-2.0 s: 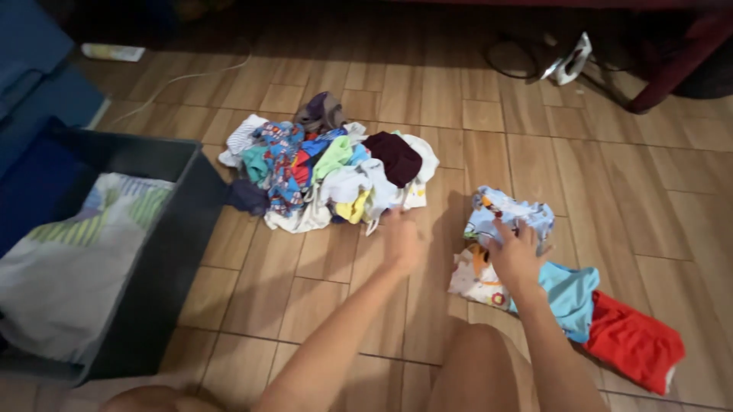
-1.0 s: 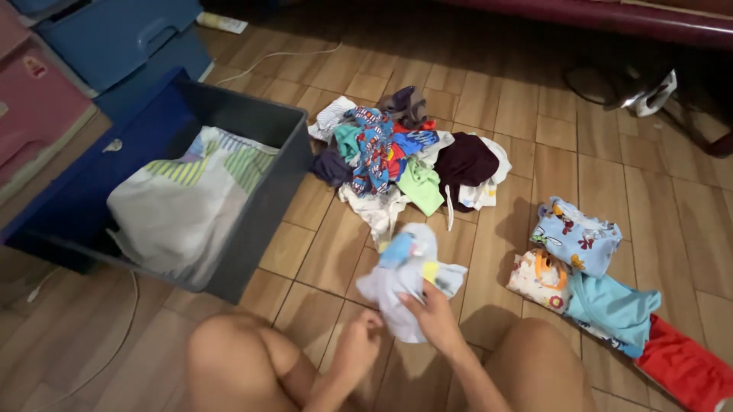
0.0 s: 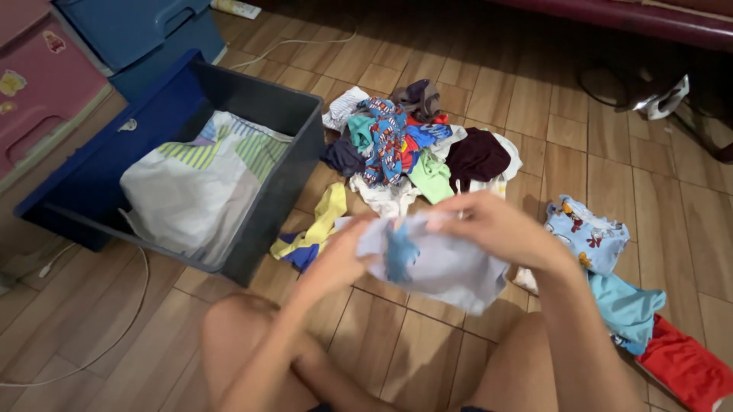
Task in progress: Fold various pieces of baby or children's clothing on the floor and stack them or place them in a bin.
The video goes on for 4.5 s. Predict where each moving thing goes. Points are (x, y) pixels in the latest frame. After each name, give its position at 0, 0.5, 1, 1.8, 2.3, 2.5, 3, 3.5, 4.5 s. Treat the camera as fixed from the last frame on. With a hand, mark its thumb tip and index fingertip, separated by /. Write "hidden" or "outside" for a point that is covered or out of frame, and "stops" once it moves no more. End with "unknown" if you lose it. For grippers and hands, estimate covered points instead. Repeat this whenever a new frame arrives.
pale blue baby shirt: (435, 259) (387, 294) (402, 224) (412, 299) (405, 262) (409, 273) (414, 284) (418, 287) (407, 282)
left hand: (382, 260)/(381, 220) (375, 268)/(379, 255) (324, 249)/(335, 239) (338, 325)/(334, 285) (323, 257)/(328, 226) (323, 282)/(321, 261) (332, 307)/(347, 289) (329, 306)/(351, 271) (320, 312)/(318, 297)
right hand: (429, 220)/(424, 222) (452, 237)/(449, 242) (486, 257)/(479, 246) (477, 333)/(475, 300) (469, 283)/(484, 266) (482, 306)/(492, 286) (488, 305)/(494, 294) (373, 290)/(381, 289) (386, 308)/(388, 283)

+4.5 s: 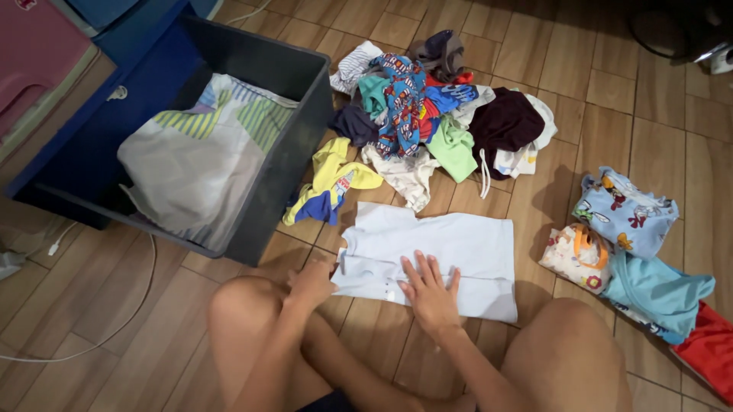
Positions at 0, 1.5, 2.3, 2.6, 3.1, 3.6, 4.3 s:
pale blue baby shirt: (426, 259) (419, 277) (421, 280) (384, 276) (392, 269) (374, 268) (408, 265)
left hand: (335, 287)/(333, 272) (349, 247)/(347, 256) (366, 261)/(359, 246) (408, 248)/(417, 253) (415, 286)/(414, 259) (418, 295)/(412, 269) (435, 270)/(438, 275)
right hand: (403, 285)/(406, 259) (492, 268)/(495, 267) (490, 277)/(504, 271) (437, 267)/(453, 255) (448, 272)/(446, 275) (441, 272)/(431, 277) (447, 271)/(428, 274)

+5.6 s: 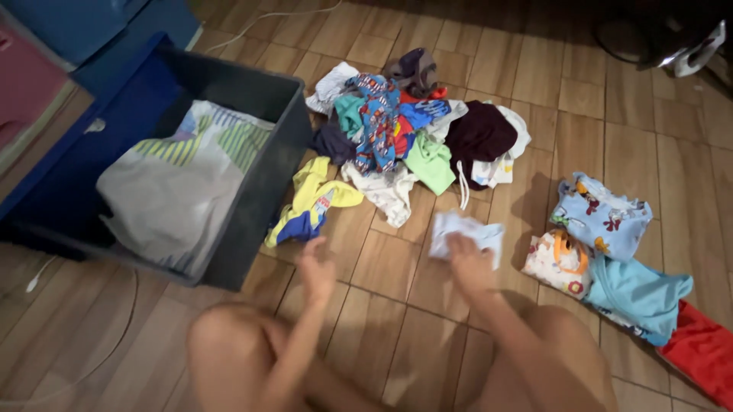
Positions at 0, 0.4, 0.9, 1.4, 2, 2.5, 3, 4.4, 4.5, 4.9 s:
pale blue baby shirt: (466, 237) (510, 199) (519, 217) stops
yellow shirt with blue sleeves: (310, 204) (310, 204) (389, 264) (444, 253) (396, 268) (394, 256) (396, 257) (386, 259) (387, 275) (390, 287)
left hand: (332, 259)/(326, 241) (318, 238)/(308, 232) (364, 253)/(359, 213) (365, 280)/(365, 272) (311, 304)/(321, 308) (319, 275)/(310, 268) (318, 293)/(310, 290) (291, 275)/(291, 272) (297, 290)/(299, 286) (294, 292)/(299, 289)
right hand: (458, 259)/(452, 237) (495, 224)/(502, 201) (389, 244)/(381, 233) (493, 164)/(489, 161) outside/(474, 351) (469, 270)/(469, 273) (475, 305)/(480, 307) (490, 301)/(488, 290) (484, 323)/(483, 315) (474, 299)/(491, 294)

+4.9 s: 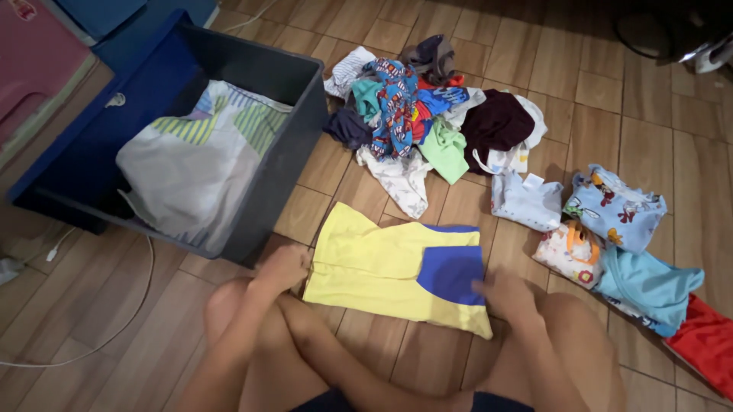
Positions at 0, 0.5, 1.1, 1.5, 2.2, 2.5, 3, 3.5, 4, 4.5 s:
yellow shirt with blue sleeves: (395, 270) (393, 271) (399, 260) (398, 261) (401, 267) (399, 267) (394, 264) (393, 262) (414, 261) (413, 261)
left hand: (302, 271)/(307, 267) (339, 229)/(355, 221) (335, 228)/(332, 222) (322, 254)/(326, 246) (325, 281)/(326, 280) (333, 283)/(314, 270) (309, 252)/(309, 242) (321, 268)/(311, 260) (360, 265)/(354, 247) (359, 282)/(342, 250)
right hand: (476, 284)/(493, 280) (468, 310)/(461, 304) (484, 227)/(487, 216) (469, 243)/(468, 250) (474, 243)/(478, 247) (473, 243)/(478, 256) (466, 254)/(468, 262) (421, 275)/(421, 261) (385, 265)/(402, 246) (390, 262)/(405, 244)

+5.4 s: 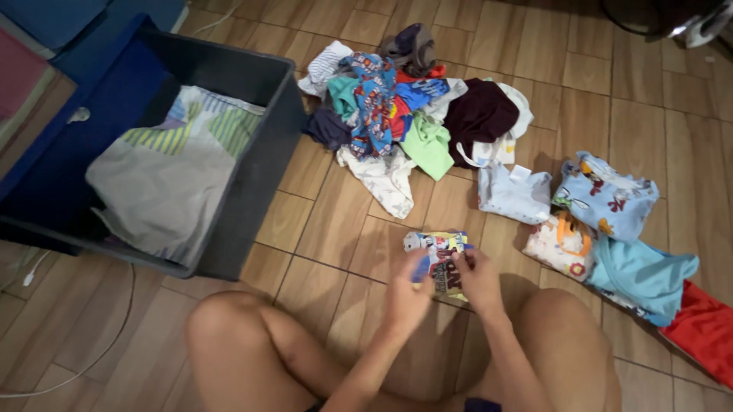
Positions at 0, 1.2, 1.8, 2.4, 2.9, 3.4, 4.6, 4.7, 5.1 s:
yellow shirt with blue sleeves: (438, 261) (401, 249) (528, 175) (527, 188) stops
white patterned sleeveless shirt: (381, 177) (381, 177) (381, 177) (393, 179) (402, 295) (377, 260) (383, 238) (383, 244) (388, 240)
left hand: (427, 275)/(424, 250) (390, 265)/(386, 261) (426, 233)/(423, 219) (409, 209)/(412, 205) (418, 300)/(418, 246) (341, 247)/(343, 231) (290, 245)/(287, 239) (280, 238)/(280, 231) (277, 196)/(274, 186)
right hand: (453, 254)/(452, 256) (433, 251)/(429, 259) (539, 191)/(545, 192) (440, 220)/(431, 223) (414, 288)/(404, 278) (462, 229)/(462, 219) (486, 263)/(487, 249) (505, 250)/(502, 242) (496, 201)/(493, 192)

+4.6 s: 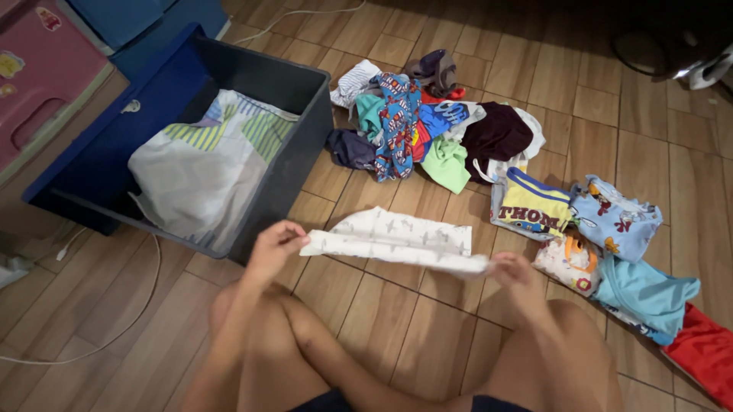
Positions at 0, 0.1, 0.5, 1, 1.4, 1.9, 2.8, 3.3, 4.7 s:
white patterned sleeveless shirt: (395, 240) (397, 244) (401, 240) (396, 253) (397, 261) (394, 266) (399, 277) (394, 272) (358, 262)
left hand: (306, 240)/(304, 235) (300, 231)/(301, 225) (302, 191)/(299, 183) (314, 270)/(315, 262) (318, 287)/(315, 273) (331, 216)/(338, 229) (341, 264)/(336, 260) (372, 285)/(366, 276) (388, 261)/(374, 245)
right hand: (491, 273)/(493, 259) (510, 259)/(508, 252) (505, 212)/(502, 203) (477, 284)/(473, 278) (472, 303)/(482, 295) (465, 226)/(457, 233) (469, 270)/(479, 271) (446, 302)/(443, 282) (405, 269)/(407, 258)

